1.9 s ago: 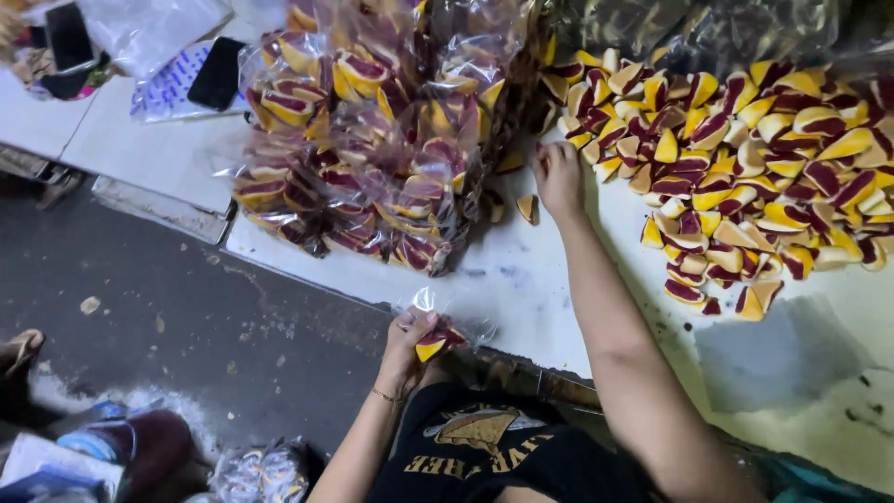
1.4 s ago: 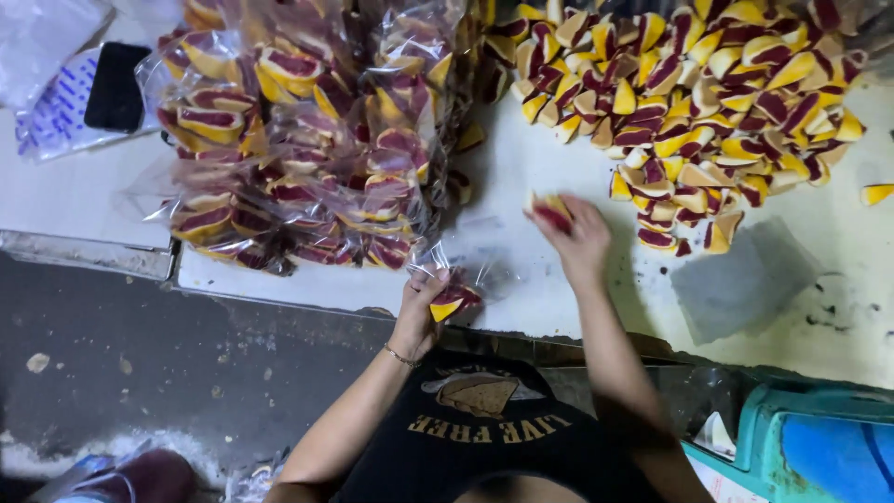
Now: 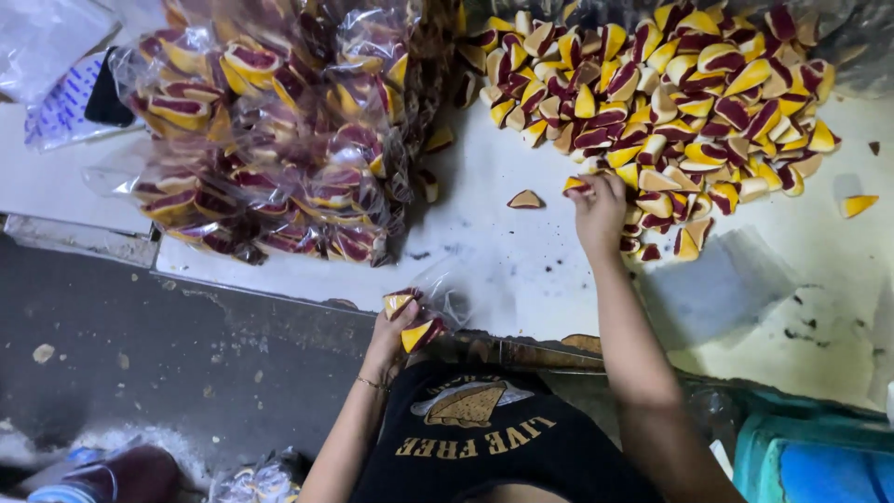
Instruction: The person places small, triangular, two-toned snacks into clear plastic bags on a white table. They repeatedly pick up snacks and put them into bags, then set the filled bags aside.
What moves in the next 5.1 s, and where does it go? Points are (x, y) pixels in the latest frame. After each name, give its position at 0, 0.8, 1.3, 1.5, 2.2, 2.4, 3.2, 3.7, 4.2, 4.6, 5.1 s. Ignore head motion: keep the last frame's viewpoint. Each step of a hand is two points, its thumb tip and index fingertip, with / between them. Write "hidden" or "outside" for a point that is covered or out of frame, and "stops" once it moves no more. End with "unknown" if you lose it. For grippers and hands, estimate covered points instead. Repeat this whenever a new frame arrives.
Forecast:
clear plastic bag: (433, 305) (442, 269) (517, 292) (490, 285) (359, 282) (279, 175) hidden hidden hidden hidden hidden
clear plastic bag: hidden hidden hidden hidden hidden hidden hidden (700, 292) (431, 303) (421, 294) (442, 272)
yellow and maroon triangular snack: (400, 303) (416, 258) (487, 272) (470, 261) hidden hidden hidden hidden hidden hidden hidden
yellow and maroon triangular snack: (576, 184) (552, 194) hidden hidden hidden hidden hidden hidden hidden hidden hidden
left hand: (421, 296)/(414, 300) (430, 254)/(428, 256) (521, 273)/(504, 269) (504, 268)/(490, 256) (363, 278)/(365, 264) (260, 193)/(260, 172) (651, 287)/(658, 280) (693, 281)/(689, 270) (417, 299)/(425, 289) (395, 293)/(414, 280) (426, 272)/(440, 264)
right hand: (567, 194)/(579, 184) (530, 207)/(556, 184) (518, 302)/(518, 279) (523, 312)/(505, 283) (379, 244)/(378, 256) (507, 169)/(512, 163) (597, 338)/(597, 323) (708, 278)/(707, 271) (458, 204)/(446, 189) (466, 184)/(462, 174) (468, 174)/(472, 154)

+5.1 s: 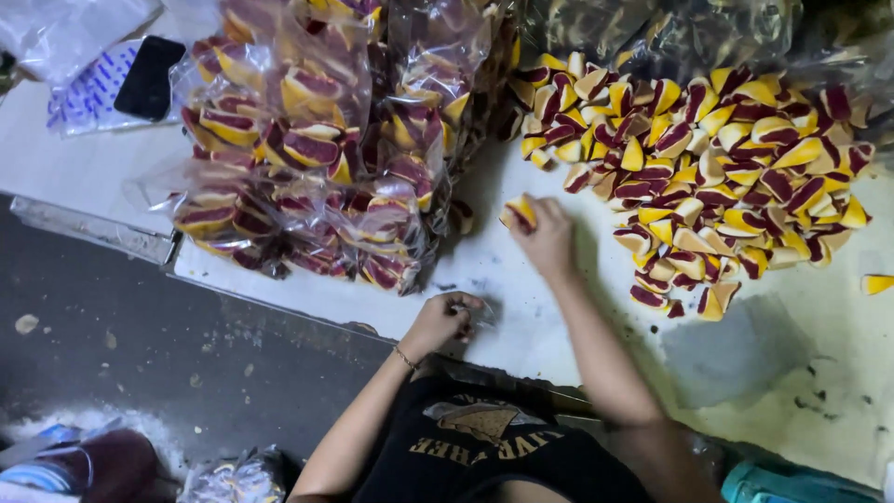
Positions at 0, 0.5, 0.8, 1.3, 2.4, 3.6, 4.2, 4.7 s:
clear plastic bag: (482, 313) (537, 324) (571, 379) (475, 310) (484, 340) (472, 291) (462, 303) (468, 346)
yellow and maroon triangular snack: (520, 214) (538, 313) (552, 390) (457, 333) (468, 354) (457, 319) (449, 334) (461, 379)
yellow and maroon triangular snack: hidden (520, 193) (520, 193) (520, 193) (520, 193) (521, 192) (514, 219) (515, 217)
yellow and maroon triangular snack: hidden hidden hidden hidden (580, 223) (436, 283) (427, 295) (428, 348)
left hand: (466, 312)/(480, 304) (577, 335)/(583, 328) (577, 353)/(561, 342) (460, 306)/(453, 303) (458, 319)/(456, 320) (466, 287)/(461, 279) (446, 301)/(444, 292) (445, 348)/(448, 333)
right hand: (516, 215)/(524, 196) (538, 328)/(531, 317) (559, 400)/(553, 373) (542, 212)/(561, 189) (571, 228)/(584, 208) (497, 225)/(500, 214) (578, 206)/(576, 191) (518, 238)/(518, 218)

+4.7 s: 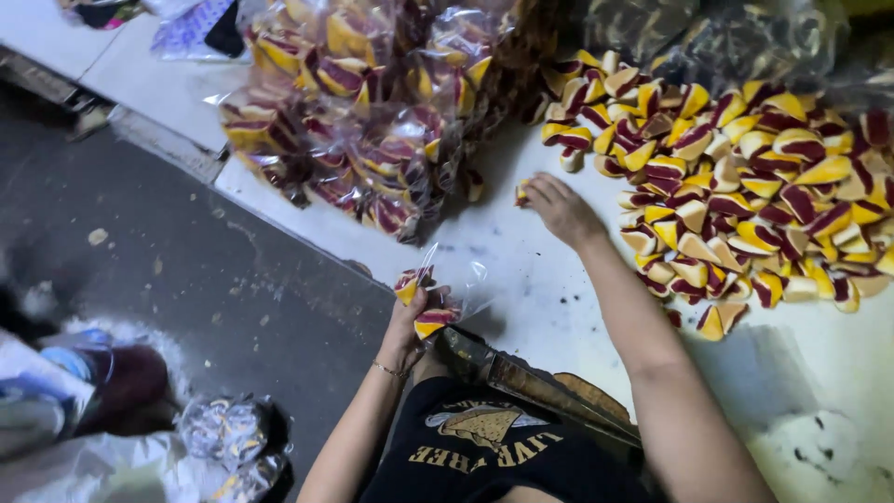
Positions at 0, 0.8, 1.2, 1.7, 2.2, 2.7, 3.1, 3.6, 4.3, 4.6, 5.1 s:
clear plastic bag: (447, 293) (473, 245) (490, 139) outside hidden hidden hidden hidden hidden hidden hidden
clear plastic bag: hidden hidden hidden hidden hidden (727, 383) (548, 290) (458, 271) (483, 279) (505, 268) (525, 330)
yellow and maroon triangular snack: (433, 323) (484, 283) hidden hidden hidden hidden hidden hidden hidden hidden hidden
yellow and maroon triangular snack: (409, 286) (458, 234) hidden hidden hidden hidden hidden hidden hidden hidden hidden
yellow and maroon triangular snack: hidden hidden hidden hidden hidden hidden hidden (537, 194) (528, 185) (498, 243) (500, 350)
left hand: (423, 287)/(432, 281) (491, 234)/(479, 222) (481, 199)/(464, 167) (478, 255)/(481, 248) (645, 389)/(650, 378) (721, 377)/(709, 373) (524, 280)/(535, 288) (429, 257)/(457, 254) (463, 263)/(482, 259) (498, 257)/(508, 249) (527, 301)/(523, 302)
right hand: (520, 208)/(522, 188) (488, 288)/(479, 251) (548, 104)/(533, 121) outside (727, 435)/(713, 437) (740, 377)/(748, 367) (593, 270)/(589, 259) (528, 188)/(536, 178) (544, 203)/(534, 183) (514, 251)/(512, 245) (509, 359)/(514, 345)

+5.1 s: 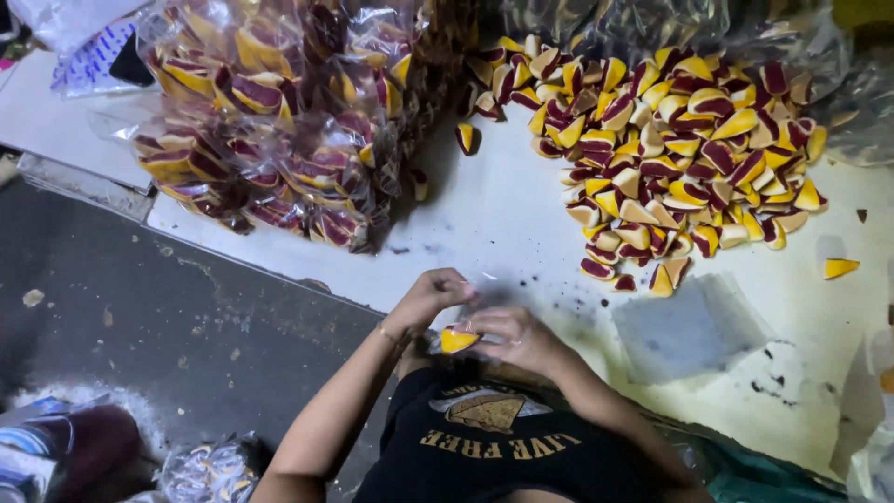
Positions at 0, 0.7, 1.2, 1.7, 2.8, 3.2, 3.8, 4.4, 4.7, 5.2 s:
clear plastic bag: (479, 316) (389, 257) (419, 233) (440, 272) (425, 263) (430, 259) (459, 259) (418, 274) (402, 268) (411, 283)
yellow and maroon triangular snack: (457, 340) (370, 283) (405, 265) (424, 305) (397, 289) (409, 292) (448, 278) (400, 305) (387, 298) (393, 318)
yellow and maroon triangular snack: (468, 138) (475, 95) (501, 194) (405, 272) (393, 250) (398, 253) (425, 253) (381, 273) (370, 265) (376, 285)
yellow and maroon triangular snack: hidden hidden hidden hidden (504, 200) (496, 200) (484, 240) (473, 276) stops
yellow and maroon triangular snack: hidden hidden hidden hidden (540, 199) (503, 196) (485, 219) (468, 240) (493, 275) (470, 286)
left hand: (477, 287)/(476, 289) (375, 247)/(378, 245) (408, 224)/(410, 222) (431, 266)/(427, 266) (418, 256)/(413, 257) (423, 251)/(422, 252) (447, 242)/(445, 248) (399, 267)/(399, 266) (391, 260)/(392, 261) (395, 278)/(399, 274)
right hand: (468, 347)/(470, 333) (472, 108)/(475, 92) (481, 211)/(495, 192) (522, 165)/(515, 147) (537, 211)/(538, 189) (500, 205)/(501, 188) (525, 276)/(524, 262) (466, 248)/(466, 232) (493, 285)/(492, 273) (470, 299)/(467, 287)

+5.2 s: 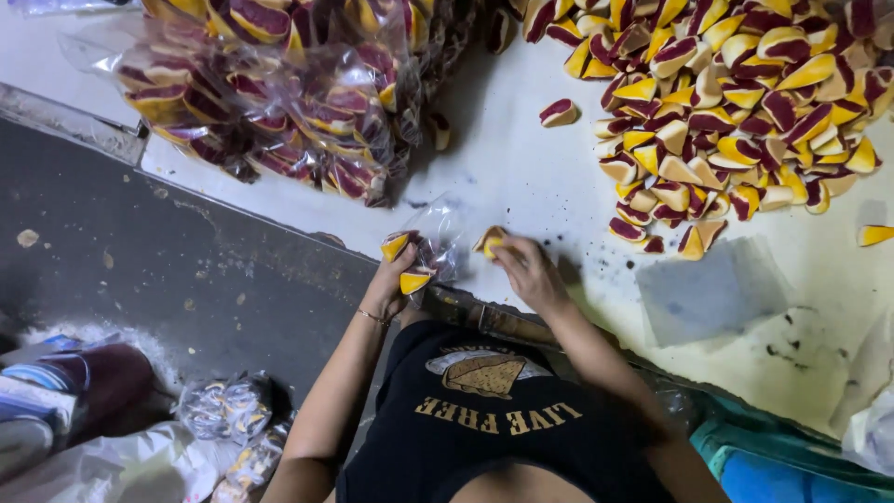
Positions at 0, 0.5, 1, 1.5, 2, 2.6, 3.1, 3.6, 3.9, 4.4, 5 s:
clear plastic bag: (432, 245) (471, 266) (398, 248) (389, 252) (409, 252) (450, 267) (451, 246) (479, 222) (461, 199) (444, 153) outside
yellow and maroon triangular snack: (413, 281) (454, 295) (385, 269) (373, 274) (401, 284) (442, 292) (440, 277) (466, 249) (459, 230) (442, 187) hidden
yellow and maroon triangular snack: (395, 246) (431, 260) (356, 237) (353, 238) (379, 251) (417, 260) (417, 243) (453, 206) (448, 183) (411, 151) hidden
yellow and maroon triangular snack: (490, 240) (468, 225) (447, 210) (447, 210) (455, 242) (518, 206) (514, 212) (508, 215) hidden hidden hidden
yellow and maroon triangular snack: (493, 249) (475, 229) (455, 207) (434, 184) (450, 237) (524, 215) (508, 210) (509, 223) hidden hidden hidden
left hand: (416, 240)/(419, 234) (457, 253)/(453, 242) (375, 235)/(380, 223) (369, 239)/(383, 232) (394, 247)/(403, 239) (434, 257)/(442, 246) (439, 238)/(445, 229) (480, 210)/(466, 203) (480, 182)/(478, 175) (447, 156)/(445, 127) (420, 197)/(420, 159)
right hand: (492, 262)/(490, 249) (543, 228)/(559, 203) (476, 257)/(467, 244) (434, 197)/(439, 181) (440, 251)/(445, 231) (520, 214)/(530, 205) (500, 214)/(518, 205) (512, 199)/(513, 194) (459, 216)/(465, 179) (458, 125)/(454, 126) outside

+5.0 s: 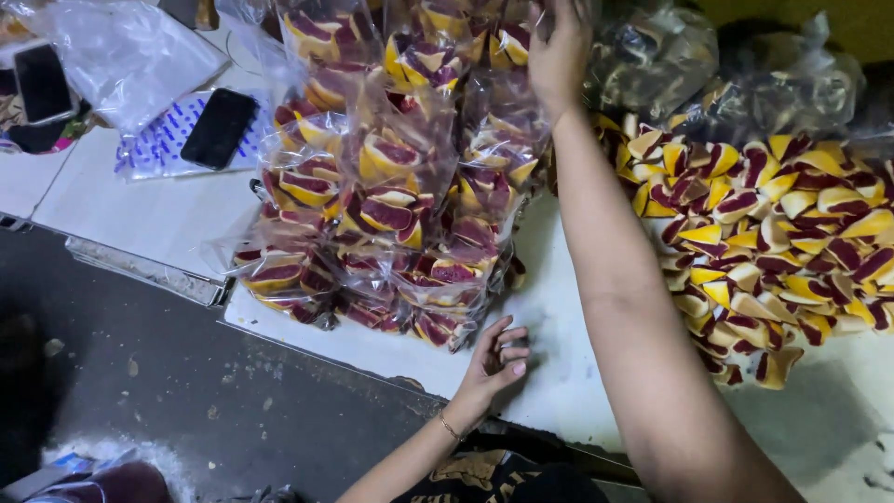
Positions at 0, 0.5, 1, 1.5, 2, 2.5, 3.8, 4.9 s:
clear plastic bag: hidden hidden (792, 439) (580, 410) (534, 411) (560, 397) (611, 404) (538, 374)
yellow and maroon triangular snack: (619, 251) (619, 251) (619, 251) (619, 251) (582, 277) (601, 273) (587, 415) (513, 396)
yellow and maroon triangular snack: hidden hidden hidden hidden hidden (637, 246) (597, 428) (514, 405)
left hand: (524, 367)/(513, 321) (681, 393)/(679, 386) (789, 433)/(778, 423) (565, 386)/(557, 382) (498, 396)/(519, 388) (522, 376)/(546, 368) (610, 391)/(597, 388) (529, 372)/(521, 375)
right hand: (533, 5)/outside (707, 415)/(709, 399) (799, 445)/(822, 420) (620, 373)/(615, 356) (580, 274)/(586, 247) (620, 254)/(635, 238) (643, 413)/(645, 396) (615, 321)/(626, 312)

